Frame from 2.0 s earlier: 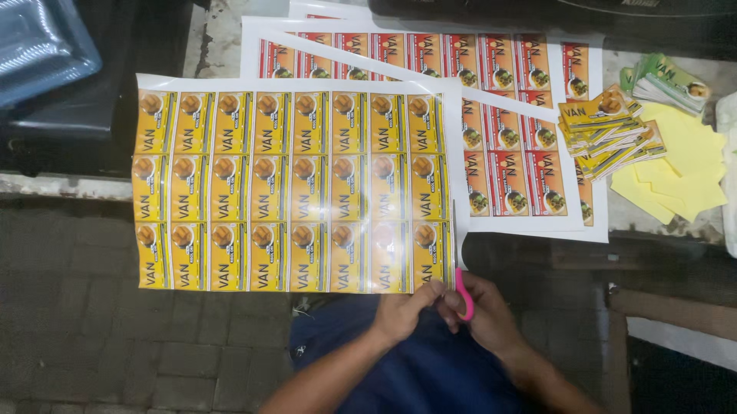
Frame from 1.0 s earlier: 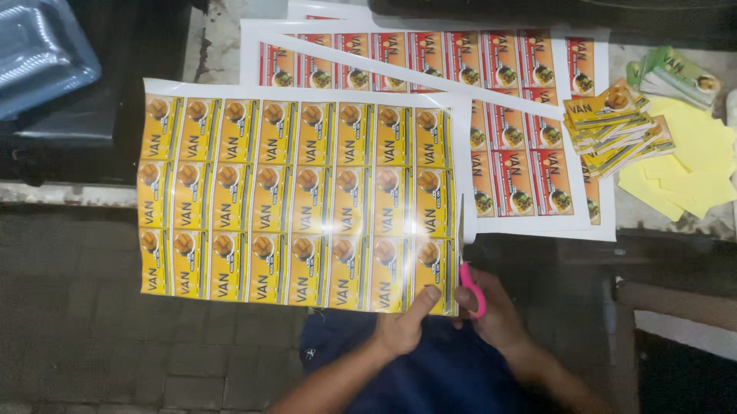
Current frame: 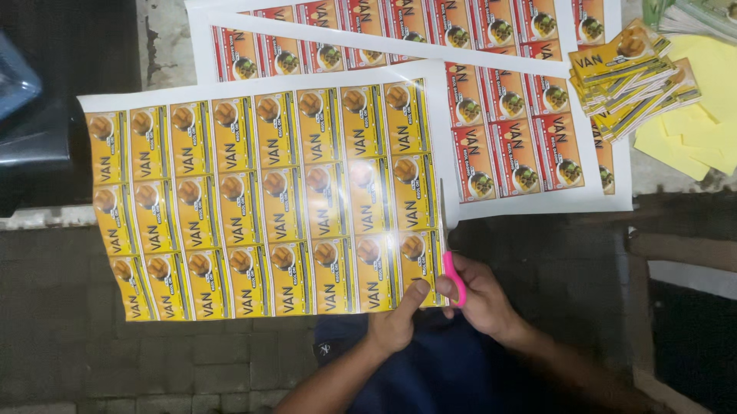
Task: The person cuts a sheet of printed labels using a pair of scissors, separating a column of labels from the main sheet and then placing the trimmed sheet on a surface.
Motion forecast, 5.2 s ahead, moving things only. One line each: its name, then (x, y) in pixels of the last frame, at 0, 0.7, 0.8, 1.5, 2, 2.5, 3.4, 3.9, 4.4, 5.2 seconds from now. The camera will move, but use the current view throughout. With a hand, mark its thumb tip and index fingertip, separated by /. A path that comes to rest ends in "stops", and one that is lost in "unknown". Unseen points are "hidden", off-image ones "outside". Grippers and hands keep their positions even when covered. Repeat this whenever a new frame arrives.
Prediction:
yellow label sheet: (271, 198) (269, 194) (269, 194) (278, 193) (276, 196) (283, 217) (281, 222) (282, 222) (283, 221) (295, 226)
pink-handled scissors: (448, 256) (443, 256) (442, 256) (445, 261) (445, 263) (455, 246) (448, 248) (445, 247) (445, 245) (462, 237)
left hand: (423, 283)/(421, 259) (419, 279)/(418, 255) (417, 279)/(416, 255) (418, 283)/(422, 270) (418, 286)/(423, 272) (420, 321)/(410, 280) (421, 323)/(412, 279) (424, 323)/(421, 280) (424, 321)/(422, 282) (424, 337)/(416, 291)
right hand: (437, 281)/(419, 268) (433, 281)/(417, 269) (433, 282)/(416, 272) (431, 285)/(415, 272) (433, 287)/(418, 275) (447, 272)/(421, 258) (438, 274)/(415, 257) (433, 272)/(412, 254) (434, 271)/(413, 254) (457, 258)/(431, 244)

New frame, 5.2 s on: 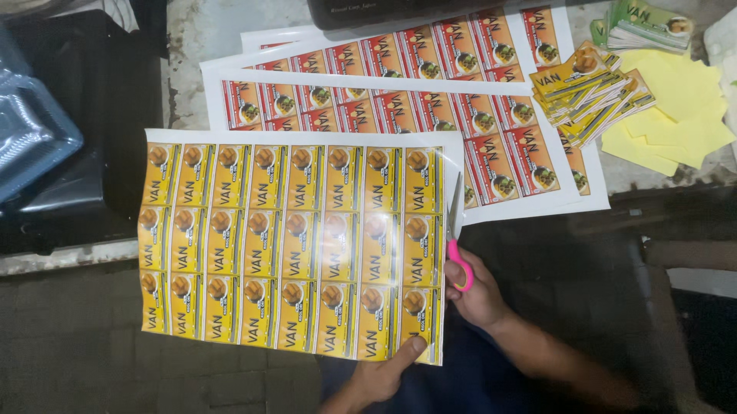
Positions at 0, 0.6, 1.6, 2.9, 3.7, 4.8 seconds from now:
left hand: (421, 342)/(412, 299) (414, 354)/(405, 310) (415, 352)/(404, 307) (417, 350)/(410, 314) (421, 354)/(420, 318) (422, 353)/(420, 319)
right hand: (447, 265)/(424, 255) (442, 260)/(421, 253) (433, 265)/(418, 252) (445, 269)/(425, 255) (434, 272)/(413, 251) (432, 271)/(413, 250)

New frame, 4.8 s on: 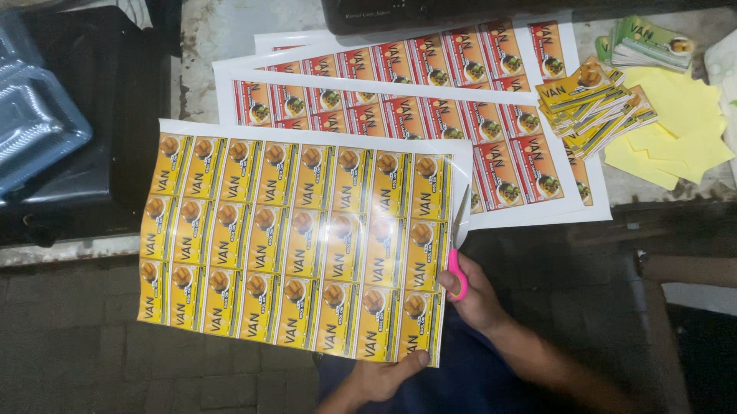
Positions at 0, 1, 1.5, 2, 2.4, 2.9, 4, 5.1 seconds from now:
yellow label sheet: (299, 243) (299, 256) (304, 258) (303, 257) (303, 258) (303, 257) (272, 205) (272, 205)
pink-handled scissors: (454, 253) (455, 253) (466, 237) (465, 237) (464, 236) (462, 235) (490, 228) (659, 202)
short paper strip with yellow backing: hidden hidden (478, 217) (477, 216) (477, 215) (475, 215) (475, 238) outside
left hand: (426, 356)/(424, 322) (420, 376)/(415, 336) (422, 382)/(432, 353) (422, 383)/(434, 365) (420, 382)/(434, 363) (418, 382)/(435, 364) (423, 397)/(412, 384) (349, 48)/(331, 76)
right hand: (439, 274)/(419, 253) (443, 273)/(423, 252) (441, 252)/(440, 259) (448, 254)/(432, 248) (448, 257)/(430, 249) (446, 255)/(431, 246) (475, 252)/(483, 261) (613, 219)/(641, 201)

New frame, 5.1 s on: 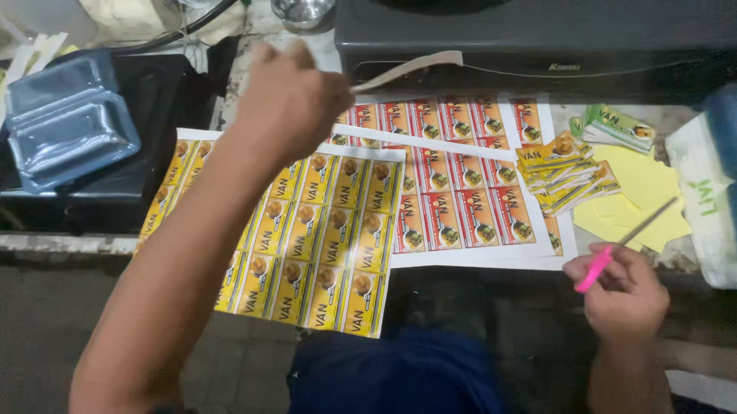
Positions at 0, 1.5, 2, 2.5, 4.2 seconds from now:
long white paper strip: (403, 139) (182, 7) outside hidden hidden
short paper strip with yellow backing: (405, 68) (162, 71) outside hidden hidden
left hand: (347, 96)/(331, 114) (126, 99)/(131, 83) outside (3, 32)/outside unknown

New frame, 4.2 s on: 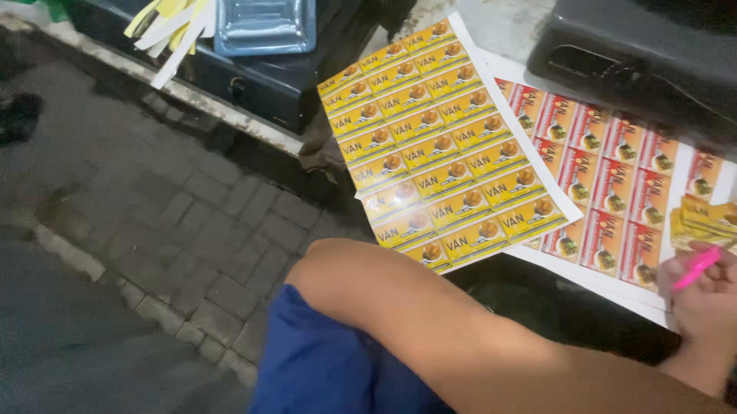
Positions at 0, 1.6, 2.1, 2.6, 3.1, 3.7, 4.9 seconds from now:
yellow label sheet: (438, 147) (438, 147) (435, 148) (431, 150) (418, 149) (422, 150) (415, 153)
pink-handled scissors: hidden hidden (690, 260) (560, 336) (495, 342) (509, 292) (504, 284)

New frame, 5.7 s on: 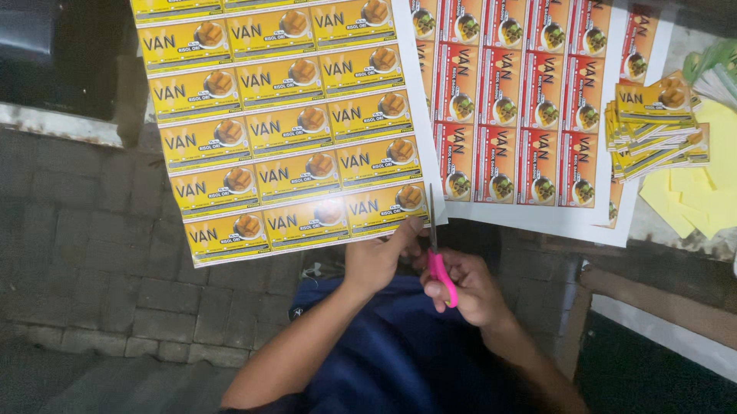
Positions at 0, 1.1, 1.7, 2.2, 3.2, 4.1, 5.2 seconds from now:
yellow label sheet: (280, 101) (281, 101) (280, 102) (289, 106) (291, 107) (290, 114) (299, 124)
left hand: (415, 227)/(412, 234) (415, 224)/(412, 232) (413, 221)/(410, 235) (423, 233)/(415, 251) (417, 242)/(411, 255) (415, 257)/(410, 266) (414, 281)/(416, 285)
right hand: (425, 288)/(421, 275) (422, 285)/(417, 270) (419, 284)/(415, 272) (419, 282)/(414, 275) (417, 281)/(413, 274) stops

